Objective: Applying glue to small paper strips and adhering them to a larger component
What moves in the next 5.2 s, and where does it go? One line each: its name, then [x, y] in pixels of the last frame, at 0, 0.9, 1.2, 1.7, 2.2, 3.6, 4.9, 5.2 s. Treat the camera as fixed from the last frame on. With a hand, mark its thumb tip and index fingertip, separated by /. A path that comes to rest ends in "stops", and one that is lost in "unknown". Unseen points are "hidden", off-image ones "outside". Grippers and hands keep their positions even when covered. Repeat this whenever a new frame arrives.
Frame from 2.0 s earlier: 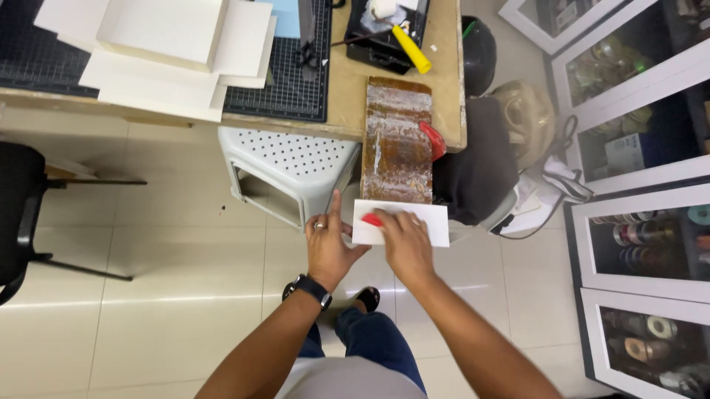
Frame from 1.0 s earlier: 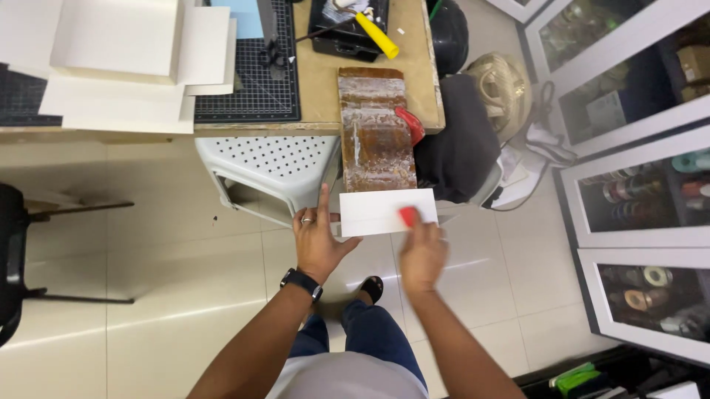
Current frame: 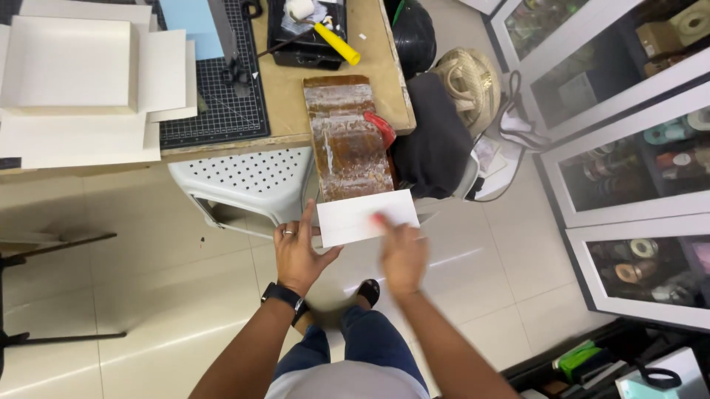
red plastic squeegee: [380, 222] [391, 217] [416, 219] [356, 228] [339, 248] [388, 217] [404, 219] [389, 217]
right hand: [391, 238]/[377, 216] [397, 232]/[387, 211] [420, 236]/[418, 211] [364, 244]/[352, 222] [347, 250]/[340, 245] [400, 230]/[391, 217] [411, 235]/[412, 212] [399, 234]/[388, 212]

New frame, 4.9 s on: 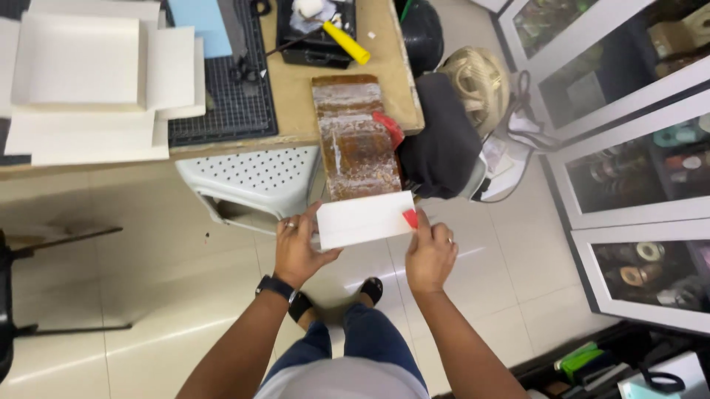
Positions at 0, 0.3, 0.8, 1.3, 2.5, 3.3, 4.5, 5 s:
red plastic squeegee: [410, 218] [395, 216] [413, 197] [359, 150] stops
white paper-covered box piece: [366, 219] [364, 219] [368, 219] [381, 237] [357, 239] [386, 221] [380, 247] [383, 247]
yellow-handled glue roller: [332, 29] [332, 29] [332, 29] [332, 29] [332, 29] [328, 2] [339, 20] [398, 228]
left hand: [339, 250]/[317, 203] [336, 250]/[312, 202] [339, 251]/[316, 201] [347, 275]/[337, 226] [382, 239]/[379, 235] [387, 202]/[342, 231] [363, 245]/[356, 249] [364, 246]/[356, 246]
right hand: [417, 235]/[419, 212] [406, 234]/[394, 212] [418, 210]/[419, 186] [432, 254]/[433, 257] [381, 256]/[360, 230] [336, 12]/[332, 3] [356, 29]/[338, 13] [418, 220]/[402, 220]

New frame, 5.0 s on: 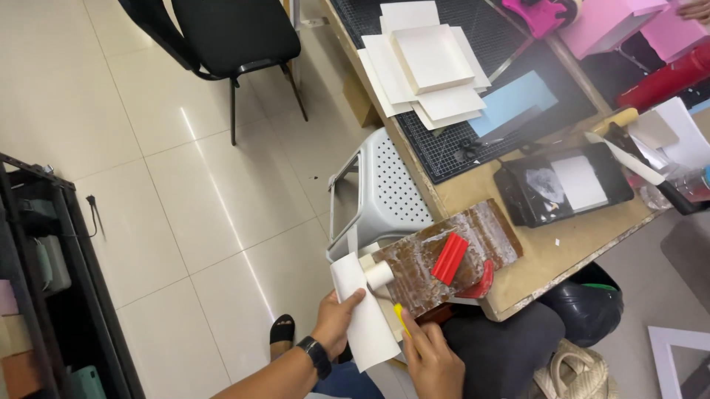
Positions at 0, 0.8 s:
right hand: [409, 333]/[405, 312] [394, 330]/[393, 305]

